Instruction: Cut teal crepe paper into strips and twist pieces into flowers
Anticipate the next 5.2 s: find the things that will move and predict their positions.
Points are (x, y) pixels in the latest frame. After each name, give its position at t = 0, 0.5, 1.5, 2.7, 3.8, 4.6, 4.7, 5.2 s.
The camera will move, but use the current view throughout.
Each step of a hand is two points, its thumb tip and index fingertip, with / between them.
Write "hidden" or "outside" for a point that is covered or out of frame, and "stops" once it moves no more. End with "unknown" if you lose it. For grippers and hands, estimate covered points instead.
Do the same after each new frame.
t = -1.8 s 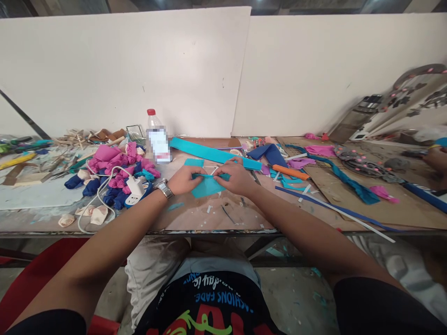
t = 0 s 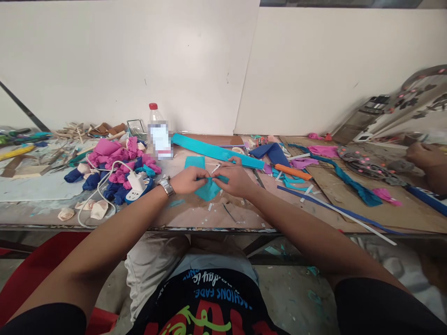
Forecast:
short teal crepe paper strip: (208, 189) (208, 190) (207, 189) (209, 186) (209, 188) (210, 185) (211, 184) (212, 176)
left hand: (207, 181)/(206, 186) (210, 182)/(204, 186) (213, 179)/(206, 184) (212, 176)/(212, 179) (212, 177)/(209, 182) (206, 178)/(209, 180) (204, 177)/(208, 179) (195, 168)/(200, 165)
right hand: (214, 179)/(214, 180) (213, 180)/(212, 181) (215, 178)/(212, 181) (216, 174)/(216, 177) (215, 176)/(215, 178) (218, 175)/(219, 177) (220, 173)/(221, 175) (225, 165)/(226, 168)

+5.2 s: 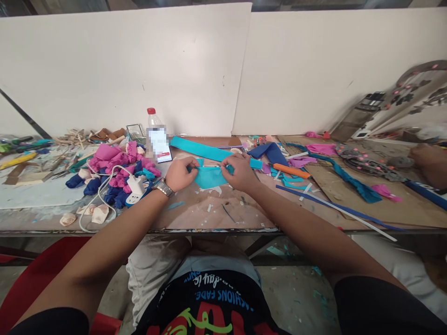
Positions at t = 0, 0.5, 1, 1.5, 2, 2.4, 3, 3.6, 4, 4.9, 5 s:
short teal crepe paper strip: (210, 178) (208, 186) (208, 191) stops
left hand: (194, 170)/(198, 168) (207, 176)/(206, 179) (210, 181)/(208, 185) (209, 181)/(204, 187) (208, 181)/(199, 187) (202, 180)/(204, 186) (211, 179)/(206, 185) stops
right hand: (223, 167)/(224, 170) (216, 174)/(216, 177) (212, 181)/(213, 181) (213, 179)/(212, 180) (213, 179)/(212, 181) (212, 179)/(211, 182) (212, 179)/(211, 181) stops

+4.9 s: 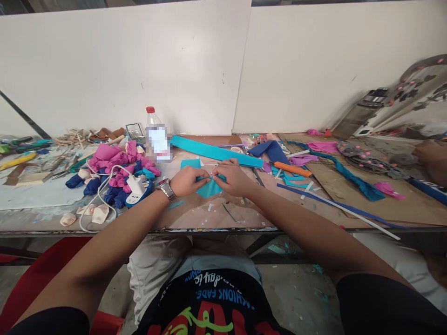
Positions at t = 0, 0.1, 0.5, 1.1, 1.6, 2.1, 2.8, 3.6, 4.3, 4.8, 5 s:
left hand: (210, 180)/(209, 182) (210, 179)/(208, 183) (208, 180)/(205, 185) (209, 180)/(200, 186) (210, 181)/(199, 187) (203, 181)/(207, 186) stops

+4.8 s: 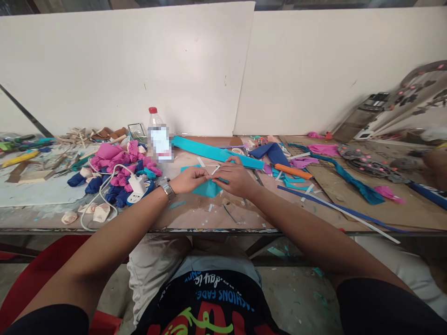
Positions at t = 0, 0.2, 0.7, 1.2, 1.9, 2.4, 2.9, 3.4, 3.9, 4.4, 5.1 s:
left hand: (214, 177)/(206, 184) (213, 178)/(207, 185) (212, 178)/(209, 183) (212, 179)/(212, 181) (211, 181)/(211, 182) (211, 182)/(209, 185) (212, 181)/(211, 184) (211, 181)/(208, 185) (211, 182)/(207, 187) (202, 180)/(209, 185) (211, 178)/(205, 186)

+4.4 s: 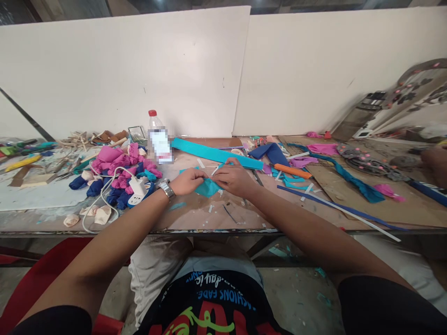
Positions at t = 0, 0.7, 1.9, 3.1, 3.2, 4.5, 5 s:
left hand: (202, 181)/(209, 186) (211, 179)/(205, 187) stops

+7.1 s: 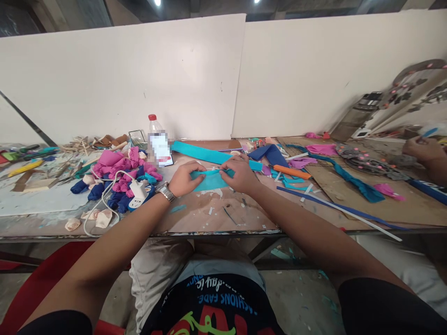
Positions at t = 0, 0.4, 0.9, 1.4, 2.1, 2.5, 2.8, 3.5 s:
short teal crepe paper strip: (211, 181) (211, 178) (209, 170) (206, 171) (209, 174) (211, 187) (209, 188) (197, 201)
left hand: (203, 175)/(206, 172) (197, 174)/(201, 171) (185, 164)/(190, 158) (175, 163)/(185, 156) (188, 169)/(194, 168) (211, 182)/(211, 183) (209, 179)/(207, 184) (212, 184)/(207, 191)
right hand: (221, 171)/(223, 173) (223, 169)/(224, 172) (227, 166)/(228, 168) (227, 166)/(228, 168) (225, 167)/(225, 170) (213, 180)/(214, 182) (215, 180)/(215, 181) (219, 183)/(220, 184)

